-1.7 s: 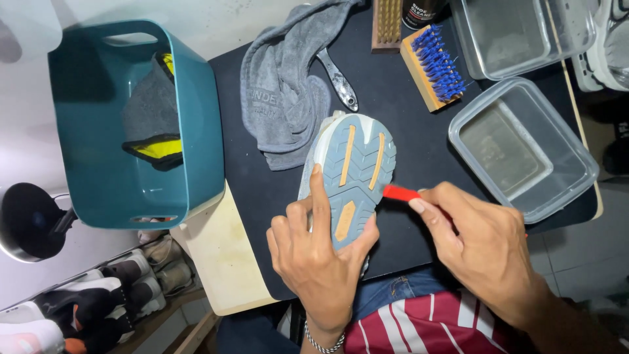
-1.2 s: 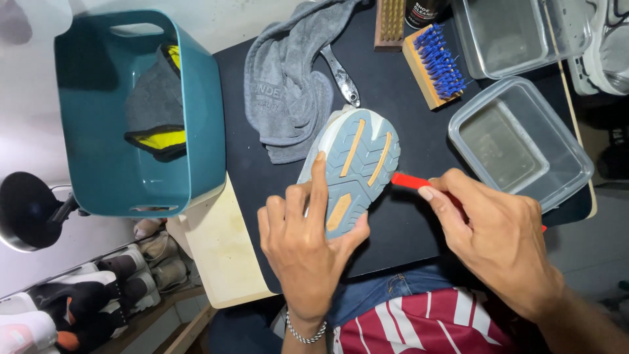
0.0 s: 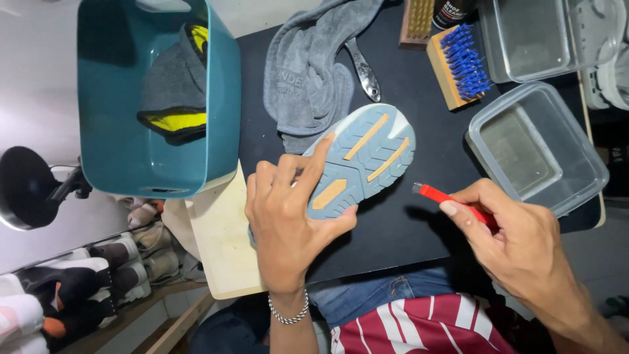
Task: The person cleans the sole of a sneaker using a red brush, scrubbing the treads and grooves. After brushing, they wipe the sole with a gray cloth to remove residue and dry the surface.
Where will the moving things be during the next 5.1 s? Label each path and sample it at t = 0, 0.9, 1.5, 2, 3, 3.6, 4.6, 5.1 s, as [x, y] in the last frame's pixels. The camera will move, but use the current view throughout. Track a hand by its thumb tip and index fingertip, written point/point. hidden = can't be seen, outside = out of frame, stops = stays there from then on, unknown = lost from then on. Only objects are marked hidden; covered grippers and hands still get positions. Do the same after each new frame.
gray sneaker with blue and orange sole: [344, 172] [348, 166] [354, 176] [359, 179] [365, 173] [366, 175] [352, 220] [365, 213]
red wire brush: [467, 208] [457, 208] [413, 211] [456, 223] [420, 175] [436, 202] [484, 210] [479, 227]
left hand: [349, 200]/[329, 137] [347, 195]/[334, 148] [391, 202]/[354, 161] [386, 200]/[346, 160] [393, 200]/[351, 165] [397, 202]/[357, 167] [372, 264]/[314, 220] [391, 253]/[344, 206]
right hand: [450, 211]/[452, 213] [447, 203]/[444, 204] [411, 219]/[427, 234] [441, 221]/[451, 231] [414, 172]/[429, 189] [424, 199]/[451, 216] [478, 220]/[476, 231] [467, 224]/[461, 222]

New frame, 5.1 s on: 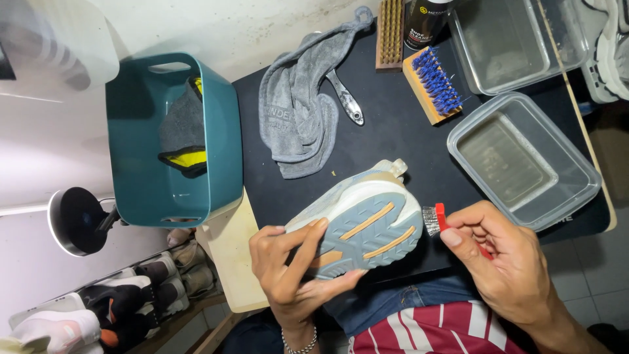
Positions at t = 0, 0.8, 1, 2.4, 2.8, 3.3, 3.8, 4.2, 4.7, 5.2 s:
gray sneaker with blue and orange sole: [344, 231] [345, 230] [336, 215] [353, 216] [363, 227] [363, 225] [358, 226] [355, 226] [346, 228] [345, 227]
red wire brush: [462, 236] [452, 247] [441, 249] [486, 199] [471, 224] [466, 232] [489, 248] [441, 232] [434, 229] [453, 237]
left hand: [371, 267]/[323, 226] [373, 257]/[336, 211] [366, 235]/[317, 201] [362, 242]/[327, 199] [379, 263]/[354, 217] [376, 261]/[346, 214] [372, 259]/[347, 213] [396, 263]/[364, 195] [394, 247]/[356, 191] [400, 248]/[361, 192]
right hand: [449, 234]/[447, 232] [436, 243]/[433, 239] [423, 249]/[421, 227] [453, 195]/[467, 197] [446, 227]/[465, 237] [436, 235]/[438, 226] [469, 250]/[464, 237] [427, 229]/[428, 228] [425, 227]/[439, 241] [444, 239]/[470, 258]

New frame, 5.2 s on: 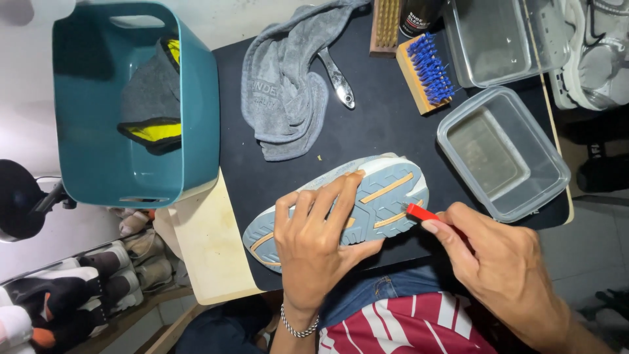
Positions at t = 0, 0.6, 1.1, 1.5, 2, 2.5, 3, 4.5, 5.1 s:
gray sneaker with blue and orange sole: [340, 209] [344, 209] [356, 210] [364, 208] [357, 230] [348, 203] [326, 214] [300, 214] [259, 243]
red wire brush: [442, 224] [506, 230] [521, 163] [544, 181] [540, 223] [472, 214] [543, 186] [377, 195] [365, 196]
left hand: [397, 232]/[358, 173] [393, 225]/[355, 178] [400, 232]/[356, 182] [391, 225]/[359, 183] [371, 258]/[328, 209] [397, 228]/[347, 172] [346, 248]/[275, 183] [312, 269]/[227, 269] [282, 297]/[205, 311]
right hand: [434, 226]/[457, 245] [488, 229]/[496, 235] [509, 165]/[517, 164] [484, 188]/[478, 176] [479, 229]/[458, 218] [444, 209]/[441, 206] [530, 185]/[543, 161] [398, 186]/[396, 179] [374, 176]/[372, 158]

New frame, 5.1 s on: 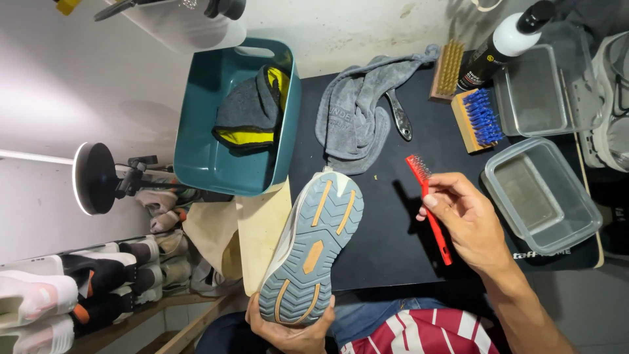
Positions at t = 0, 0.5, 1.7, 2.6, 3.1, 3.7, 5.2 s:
gray sneaker with blue and orange sole: [313, 246] [311, 245] [312, 240] [296, 253] [303, 238] [319, 248] [323, 247]
red wire brush: [430, 208] [434, 197] [433, 188] stops
gray cloth: [359, 113] [359, 113] [349, 110] [334, 198] [350, 240] [379, 210] [367, 206]
left hand: [327, 298]/[259, 298] [331, 297]/[260, 292] [323, 296]/[252, 272] [323, 295]/[280, 276] [312, 295]/[274, 270] [323, 303]/[283, 275] [324, 285]/[294, 236]
right hand: [428, 198]/[426, 184] [435, 192]/[431, 168] [356, 137]/[368, 140] [320, 255]/[333, 254] [363, 320]/[378, 319] [387, 234]/[393, 185] [364, 245]/[376, 202]

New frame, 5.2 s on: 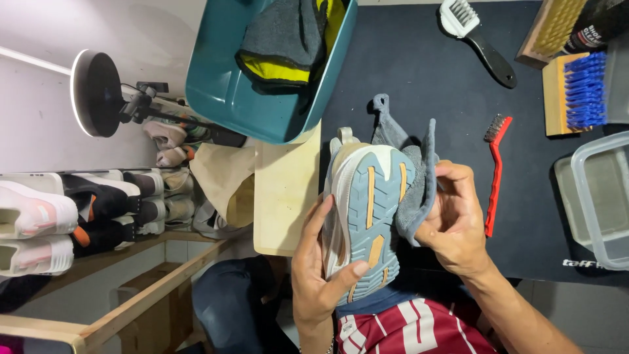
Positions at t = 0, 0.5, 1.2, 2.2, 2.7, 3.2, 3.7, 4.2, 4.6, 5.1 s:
gray sneaker with blue and orange sole: [366, 218] [392, 237] [392, 237] [406, 246] [403, 249] [406, 249] [405, 248] [403, 247] [415, 250] [416, 248]
gray cloth: [415, 177] [435, 204] [432, 197] [440, 186] [433, 184] [448, 190] [441, 187] [436, 185] [446, 189] [462, 190]
left hand: [363, 263]/[330, 199] [392, 299]/[336, 208] [398, 286]/[338, 202] [437, 293]/[356, 227] [413, 289]/[346, 212] [414, 291]/[351, 209] [417, 291]/[359, 213] [422, 291]/[355, 218] [438, 298]/[369, 225] [426, 294]/[364, 210]
right hand: [408, 222]/[433, 175] [436, 270]/[452, 219] [448, 226]/[449, 216] [457, 238]/[460, 212] [448, 240]/[448, 211] [465, 224]/[474, 196] [459, 226]/[460, 209] [452, 229]/[454, 196] [472, 231]/[478, 203] [477, 225]/[480, 200]

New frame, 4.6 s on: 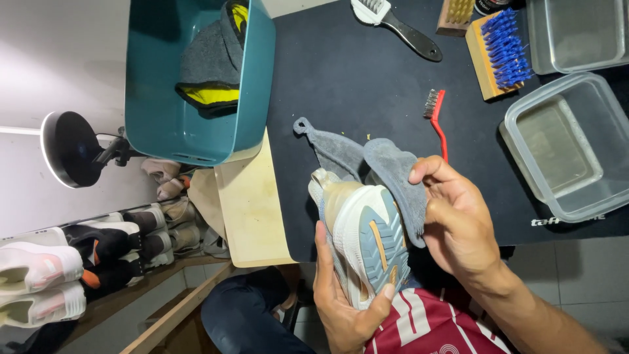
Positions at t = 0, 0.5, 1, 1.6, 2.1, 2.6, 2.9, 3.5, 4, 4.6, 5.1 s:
gray sneaker with blue and orange sole: [362, 241] [360, 239] [361, 242] [362, 240] [363, 242] [368, 235] [374, 238] [369, 235] [364, 238] [358, 240] [346, 248]
gray cloth: [383, 175] [389, 175] [384, 174] [387, 175] [405, 175] [383, 175] [392, 159] [389, 171] [402, 171] [394, 178] [383, 185]
left hand: [388, 284]/[317, 225] [366, 283]/[311, 211] [374, 279]/[318, 212] [383, 281]/[320, 215] [374, 280]/[314, 210] [399, 274]/[328, 214] [403, 271]/[328, 208] [403, 270]/[329, 214] [375, 265]/[314, 201] [363, 270]/[306, 207] [342, 280]/[295, 215]
right hand: [416, 212]/[413, 183] [406, 206]/[410, 181] [404, 192]/[408, 189] [416, 204]/[403, 187] [418, 180]/[433, 162] [414, 208]/[395, 190] [416, 164]/[419, 163] [415, 210]/[404, 163] [426, 189]/[431, 187] [427, 190]/[417, 194] [421, 195]/[421, 189]

